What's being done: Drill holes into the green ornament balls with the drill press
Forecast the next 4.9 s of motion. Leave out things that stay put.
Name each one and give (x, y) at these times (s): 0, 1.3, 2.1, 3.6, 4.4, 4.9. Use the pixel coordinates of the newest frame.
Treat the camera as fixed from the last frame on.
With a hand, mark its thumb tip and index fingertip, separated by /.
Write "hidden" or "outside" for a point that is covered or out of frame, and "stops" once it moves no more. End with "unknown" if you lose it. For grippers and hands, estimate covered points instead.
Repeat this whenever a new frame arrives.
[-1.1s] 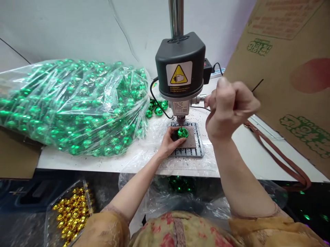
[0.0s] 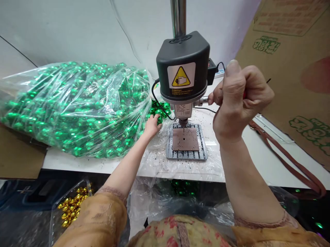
green ornament ball: (157, 119) (178, 138) (187, 135) (185, 136) (184, 137) (189, 189)
drill press lever with red knob: (222, 97) (224, 97) (225, 95) (215, 111) (221, 101) (222, 97)
left hand: (162, 123)/(160, 116) (180, 137)/(176, 129) (189, 141)/(183, 129) (190, 141)/(183, 130) (189, 139)/(182, 130) (197, 214)/(200, 199)
right hand: (234, 63)/(231, 99) (232, 60)/(227, 98) (231, 56)/(233, 97) (222, 108)/(226, 129) (227, 77)/(227, 109) (233, 62)/(232, 98)

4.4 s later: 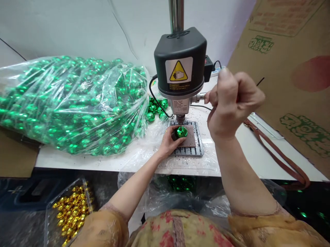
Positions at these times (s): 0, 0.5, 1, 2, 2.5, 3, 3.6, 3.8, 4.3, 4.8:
green ornament ball: (181, 132) (186, 182) hidden hidden hidden hidden hidden hidden hidden hidden
green ornament ball: (162, 115) (162, 115) (162, 115) (177, 131) (182, 132) (184, 132) (183, 132) (183, 132) (183, 133) (186, 157)
drill press lever with red knob: (217, 97) (217, 92) (216, 93) (220, 94) (221, 94) (215, 102) (212, 106) (212, 107) (210, 108) (220, 90)
left hand: (186, 136)/(179, 127) (193, 207)/(196, 193) (168, 112)/(164, 110) (178, 132)/(173, 125) (184, 137)/(179, 125) (186, 137)/(180, 126) (186, 138)/(180, 126) (187, 138)/(180, 126) (187, 138)/(180, 126) (190, 163)/(181, 147)
right hand: (223, 73)/(223, 104) (228, 58)/(227, 93) (226, 63)/(227, 98) (227, 67)/(224, 98) (226, 66)/(224, 99) (226, 77)/(222, 108) (221, 98)/(222, 121) (218, 104)/(221, 124) (213, 113)/(217, 130) (228, 48)/(227, 87)

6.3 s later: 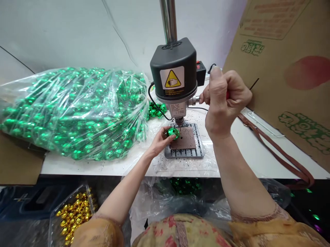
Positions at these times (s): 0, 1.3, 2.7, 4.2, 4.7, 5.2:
green ornament ball: (174, 133) (181, 134) (181, 134) hidden hidden hidden
green ornament ball: hidden hidden hidden (158, 113) (158, 127) (175, 132)
drill press lever with red knob: (212, 96) (207, 105) (204, 111) (205, 96) (207, 97) (210, 96)
left hand: (177, 135)/(172, 128) (185, 139)/(180, 128) (186, 139)/(181, 128) (158, 116)/(163, 113) (154, 122)/(153, 119) (176, 132)/(173, 127)
right hand: (215, 70)/(216, 100) (215, 85)/(215, 113) (207, 114)/(213, 130) (212, 70)/(214, 101) (214, 73)/(214, 100) (216, 74)/(216, 100)

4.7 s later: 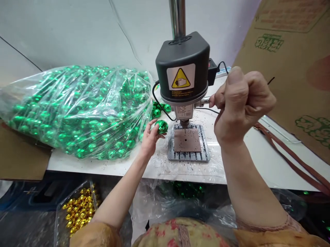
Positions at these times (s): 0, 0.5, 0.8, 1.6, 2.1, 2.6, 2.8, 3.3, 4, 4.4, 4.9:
green ornament ball: (161, 128) (180, 134) (182, 133) (186, 136) (186, 136) (186, 136) (186, 136) (186, 136) hidden hidden hidden
green ornament ball: hidden hidden hidden (157, 113) (157, 113) (157, 113) (157, 113) (157, 113) (157, 113) (157, 111) (164, 125)
drill press lever with red knob: (221, 99) (224, 98) (225, 99) (227, 101) (218, 109) (216, 112) (216, 112) (225, 99) (221, 94) (219, 94) (225, 96)
left hand: (158, 123)/(157, 120) (180, 133)/(177, 128) (183, 133)/(180, 126) (189, 139)/(184, 130) (189, 139)/(184, 131) (189, 139)/(184, 131) (189, 139)/(184, 131) (189, 139)/(184, 130) (181, 181)/(188, 177) (159, 116)/(162, 111) (161, 121)/(158, 120)
right hand: (233, 71)/(228, 103) (235, 73)/(231, 103) (235, 73)/(230, 104) (230, 75)/(230, 107) (228, 102)/(229, 124) (224, 113)/(226, 130) (224, 115)/(223, 131) (233, 68)/(231, 103) (233, 58)/(230, 94) (236, 60)/(227, 99) (235, 62)/(230, 99)

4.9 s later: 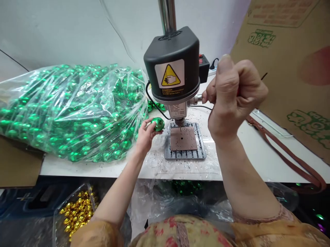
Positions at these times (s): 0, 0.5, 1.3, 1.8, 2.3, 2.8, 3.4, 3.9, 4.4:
green ornament ball: (158, 125) (178, 133) (183, 136) (183, 136) (183, 136) (183, 136) (193, 202) hidden hidden
drill press lever with red knob: (216, 93) (218, 95) (215, 103) (211, 108) (210, 110) (211, 110) (217, 98) (215, 100) (212, 82)
left hand: (156, 121)/(154, 119) (179, 134)/(173, 129) (186, 140)/(180, 129) (185, 140)/(180, 129) (185, 139)/(180, 129) (186, 139)/(180, 129) (188, 204)/(200, 203) (177, 199)/(176, 189) unknown
right hand: (225, 58)/(222, 96) (225, 62)/(222, 97) (223, 81)/(219, 114) (219, 104)/(221, 125) (215, 112)/(218, 131) (217, 109)/(218, 132) (231, 56)/(227, 95) (224, 67)/(229, 90) (217, 23)/(225, 49)

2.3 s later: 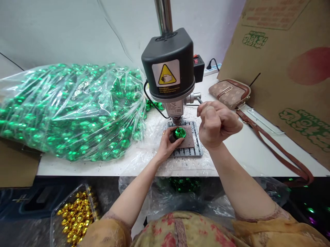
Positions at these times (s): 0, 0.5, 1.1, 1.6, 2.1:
green ornament ball: (180, 134) (180, 134) (190, 197) hidden hidden
drill press lever with red knob: (205, 108) (205, 108) (210, 96) (208, 98) (206, 82)
left hand: (183, 137)/(178, 128) (183, 138)/(178, 128) (186, 200)/(197, 199) (176, 196)/(174, 187) unknown
right hand: (209, 109)/(213, 127) (211, 107)/(213, 128) (221, 57)/(220, 93) (214, 67)/(221, 88) (210, 26)/(217, 51)

